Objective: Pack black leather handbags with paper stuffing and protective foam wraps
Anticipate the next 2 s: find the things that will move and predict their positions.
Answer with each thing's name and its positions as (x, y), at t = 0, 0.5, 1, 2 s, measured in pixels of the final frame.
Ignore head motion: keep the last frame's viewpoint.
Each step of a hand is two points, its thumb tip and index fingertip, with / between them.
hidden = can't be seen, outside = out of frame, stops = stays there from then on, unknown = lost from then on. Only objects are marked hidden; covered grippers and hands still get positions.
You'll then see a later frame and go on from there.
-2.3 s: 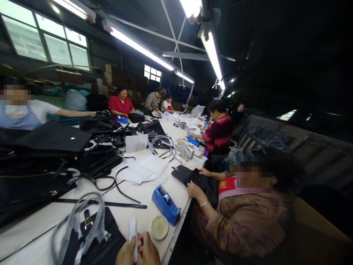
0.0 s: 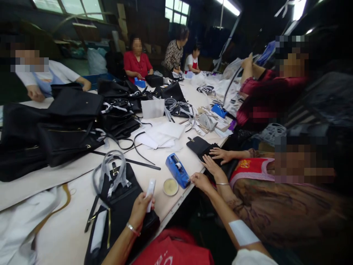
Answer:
left hand: (153, 194)/(152, 198) (152, 194)/(151, 199) (149, 193)/(149, 198) (145, 190)/(146, 196)
right hand: (190, 177)/(192, 181) (190, 181)/(192, 185) (176, 189)/(175, 191) (150, 192)/(151, 181)

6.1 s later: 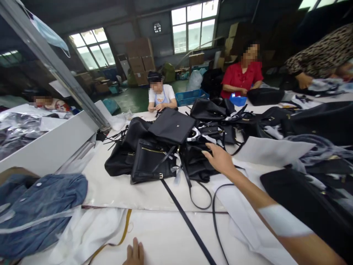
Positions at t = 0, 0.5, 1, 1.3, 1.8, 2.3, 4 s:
black handbag with gold zipper: (172, 126) (164, 124) outside outside outside outside outside
left hand: (135, 260)/(142, 242) (138, 259)/(143, 241) outside/(137, 261) outside outside outside outside
right hand: (210, 150)/(211, 143) (184, 123)/(185, 124) outside unknown

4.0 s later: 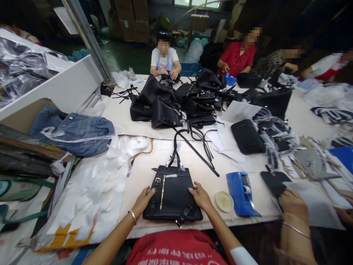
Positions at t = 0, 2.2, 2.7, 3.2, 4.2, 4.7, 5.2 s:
black handbag with gold zipper: (172, 195) hidden hidden (182, 191) (173, 191) stops
white protective wrap sheet: hidden (245, 165) (252, 167) (234, 160) (161, 184) (155, 188) (160, 186)
right hand: (191, 189)/(193, 183) (255, 164)/(258, 164) (258, 163)/(257, 165) (241, 167)/(237, 162) (162, 190)/(158, 183) (159, 192)/(156, 185) (161, 179)/(163, 177)

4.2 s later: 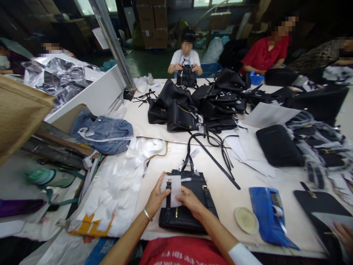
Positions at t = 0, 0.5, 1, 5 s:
left hand: (170, 189)/(164, 173) (167, 188)/(170, 183) (172, 187)/(174, 181) unknown
right hand: (176, 197)/(172, 189) (173, 200)/(170, 191) (176, 186)/(178, 183) unknown

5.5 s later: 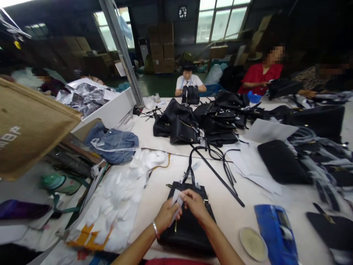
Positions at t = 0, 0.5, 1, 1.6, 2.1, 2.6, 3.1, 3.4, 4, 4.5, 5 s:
white protective wrap sheet: (176, 201) (178, 201) (180, 201) (184, 204) (187, 204) (183, 214) (185, 214) (186, 212) (183, 213) (180, 212) (178, 208)
left hand: (181, 203)/(183, 207) (180, 201)/(180, 202) (183, 202)/(182, 202) (184, 208)/(187, 208) (187, 214)/(191, 207) (193, 211)/(189, 209) (193, 211)/(189, 209) (193, 212)/(187, 208) (190, 209)/(186, 206) (187, 205)/(183, 204) (184, 202)/(182, 203)
right hand: (182, 195)/(181, 199) (183, 198)/(181, 200) (185, 199)/(186, 206) (186, 201)/(188, 208) (188, 200)/(188, 208) (195, 210)/(194, 211) outside outside outside (240, 234)/(236, 234) (188, 202)/(187, 201)

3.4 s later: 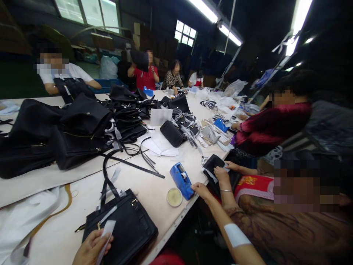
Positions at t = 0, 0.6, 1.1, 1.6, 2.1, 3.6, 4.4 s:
black handbag with gold zipper: (121, 230) (121, 230) (121, 230) (121, 230) (121, 230) (120, 241) (119, 240)
white protective wrap sheet: (106, 239) (102, 244) (94, 250) (88, 249) (84, 249) (82, 256) (88, 254)
left hand: (112, 231)/(109, 231) (109, 231)/(107, 230) (102, 232)/(99, 235) (95, 234)/(96, 236) (88, 232)/(90, 236) (88, 255)/(92, 252) (95, 251)/(98, 252)
right hand: (192, 185)/(194, 190) (198, 192)/(198, 196) (157, 205)/(156, 207) (102, 227)/(100, 227) (100, 223)/(104, 216) outside/(107, 239) (193, 187)/(193, 189)

